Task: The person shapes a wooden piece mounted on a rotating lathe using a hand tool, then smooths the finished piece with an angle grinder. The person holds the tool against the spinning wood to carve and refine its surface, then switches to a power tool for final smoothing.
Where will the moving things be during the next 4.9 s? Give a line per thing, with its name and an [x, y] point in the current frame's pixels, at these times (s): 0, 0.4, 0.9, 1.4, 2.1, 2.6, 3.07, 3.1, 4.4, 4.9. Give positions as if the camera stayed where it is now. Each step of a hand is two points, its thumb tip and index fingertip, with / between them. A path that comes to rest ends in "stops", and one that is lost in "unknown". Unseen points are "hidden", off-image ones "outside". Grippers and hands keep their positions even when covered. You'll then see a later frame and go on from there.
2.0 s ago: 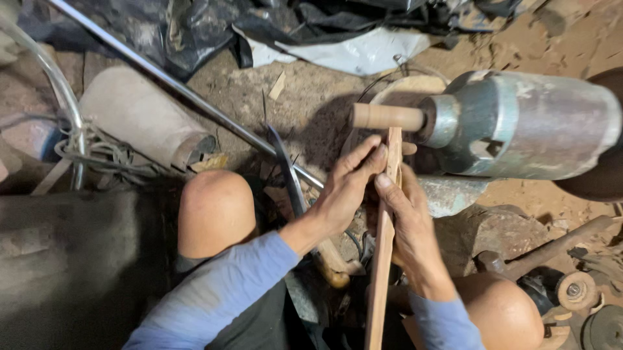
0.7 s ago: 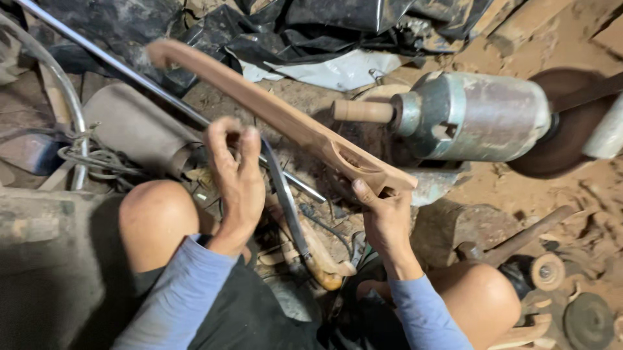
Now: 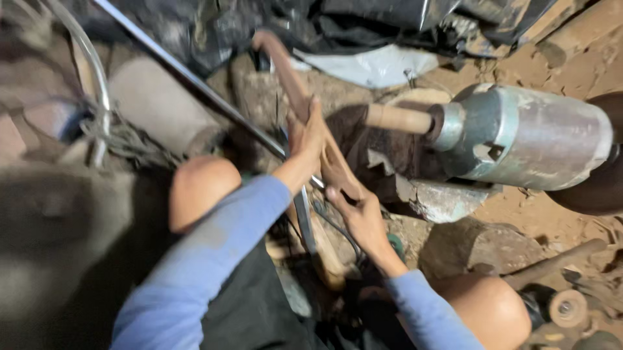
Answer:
long carved wooden sheath: [308, 117] [331, 83] [327, 60] [327, 56] [328, 55] [336, 56] [349, 65] [349, 65] [362, 60] [364, 62]
left hand: [317, 96]/[301, 106] [333, 93]/[322, 91] [330, 71]/[327, 75] [330, 72]/[320, 76] [332, 74]/[316, 80] [335, 76]/[343, 83] [343, 76]/[357, 88] [342, 76]/[357, 87] [350, 65]/[376, 77] [349, 68]/[383, 77]
right hand: [330, 188]/[332, 179] [339, 158]/[335, 155] [341, 132]/[337, 140] [343, 129]/[341, 133] [347, 130]/[343, 132] [349, 131]/[350, 128] [359, 146]/[359, 135] [358, 146]/[360, 134] [369, 130]/[369, 129] [371, 130]/[383, 110]

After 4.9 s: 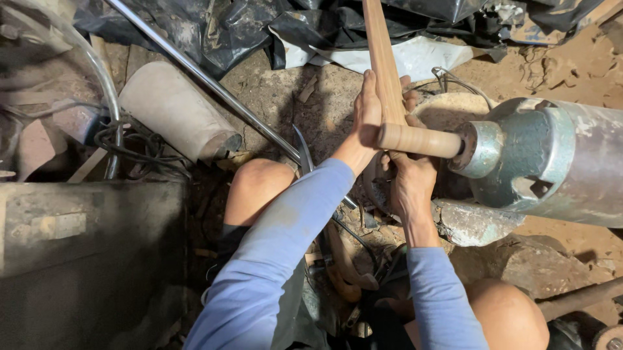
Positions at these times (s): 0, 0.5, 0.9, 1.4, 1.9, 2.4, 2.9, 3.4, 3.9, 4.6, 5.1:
long carved wooden sheath: [384, 63] [365, 86] [349, 232] [345, 260] [353, 235] [346, 233] [344, 233] [343, 241] [389, 227] [386, 217] [382, 208]
left hand: [366, 69]/[406, 78] [359, 86]/[378, 98] [337, 170]/[357, 187] [358, 190]/[381, 186] [380, 158]/[396, 160] [374, 150]/[387, 138] [378, 151]/[389, 140] [381, 160]/[396, 155] [390, 191]/[389, 153] [380, 172]/[392, 148] [372, 198]/[383, 170]
right hand: [389, 144]/[405, 119] [366, 172]/[384, 145] [320, 256]/[339, 199] [344, 228]/[359, 184] [368, 191]/[368, 187] [372, 180]/[365, 162] [372, 181]/[364, 161] [371, 196]/[364, 174] [374, 191]/[391, 177] [379, 171]/[399, 158] [365, 202]/[383, 186]

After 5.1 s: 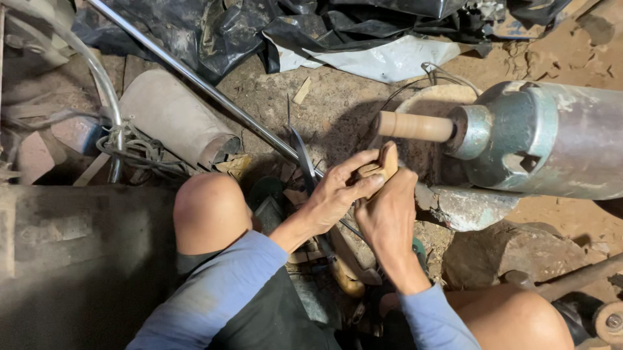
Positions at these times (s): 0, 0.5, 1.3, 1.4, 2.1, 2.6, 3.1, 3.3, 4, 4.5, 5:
long carved wooden sheath: [384, 194] [363, 236] [370, 238] [365, 242] [349, 192] [336, 174] [317, 137] [306, 137] [290, 129] [310, 126] outside
left hand: [374, 184]/[382, 159] [378, 153]/[382, 143] [374, 142]/[395, 140] [377, 140]/[396, 138] [322, 116]/[332, 107] [301, 124]/[302, 112] [270, 104]/[294, 95] [270, 103]/[300, 97] [221, 92]/[255, 55] [294, 126]/[286, 94] [555, 349]/[556, 272]
right hand: [367, 190]/[383, 174] [360, 196]/[364, 181] [364, 192]/[389, 177] [362, 189]/[392, 172] [343, 216]/[342, 191] [342, 227]/[340, 198] [335, 235]/[335, 206] [334, 228]/[338, 185] [376, 216]/[348, 205] [357, 218]/[340, 227] [431, 333]/[424, 301]

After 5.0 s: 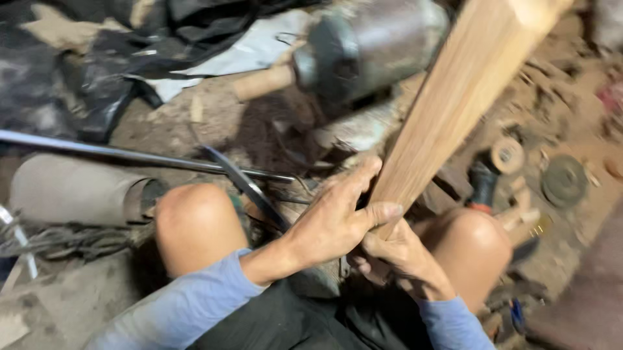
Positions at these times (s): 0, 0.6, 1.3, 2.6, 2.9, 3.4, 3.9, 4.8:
long carved wooden sheath: [462, 83] [395, 23] [452, 42] [438, 51] [453, 65] [444, 60] [485, 81] [468, 180]
orange and black angle grinder: [483, 185] [483, 185] [483, 185] [483, 185] [483, 185] [483, 185] [483, 185] [505, 223]
left hand: [402, 202]/[382, 151] [358, 110]/[368, 89] [394, 122]/[399, 101] [417, 87]/[419, 83] [437, 86]/[435, 90] [423, 102]/[424, 96] [439, 129]/[446, 122] [438, 184]/[442, 204]
right hand: [363, 252]/[354, 232] [347, 135]/[352, 122] [337, 131]/[345, 120] [339, 145]/[358, 115] [343, 143]/[352, 112] [336, 140]/[358, 110] [364, 172]/[362, 157] [496, 213]/[483, 216]

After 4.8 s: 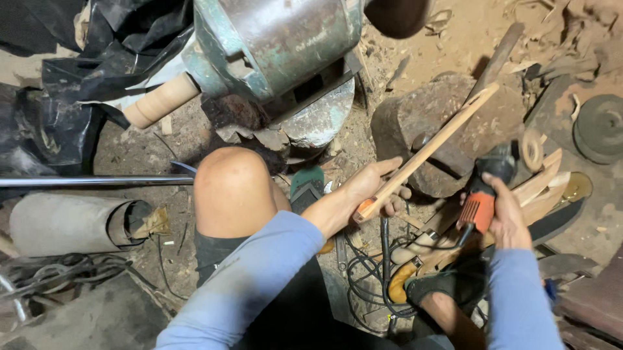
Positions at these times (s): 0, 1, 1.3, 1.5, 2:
long carved wooden sheath: [430, 148] [554, 150] [463, 114] [468, 123] [519, 128]
orange and black angle grinder: [489, 187] outside [597, 286] [584, 241] [560, 231]
left hand: [396, 158]/[405, 179] [437, 189]/[467, 221] [408, 228]/[417, 201] [416, 259]/[417, 205] [448, 253]/[444, 221]
right hand: [485, 174]/[474, 178] outside/[603, 189] [615, 249]/[587, 195] outside/[581, 206] [576, 220]/[553, 190]

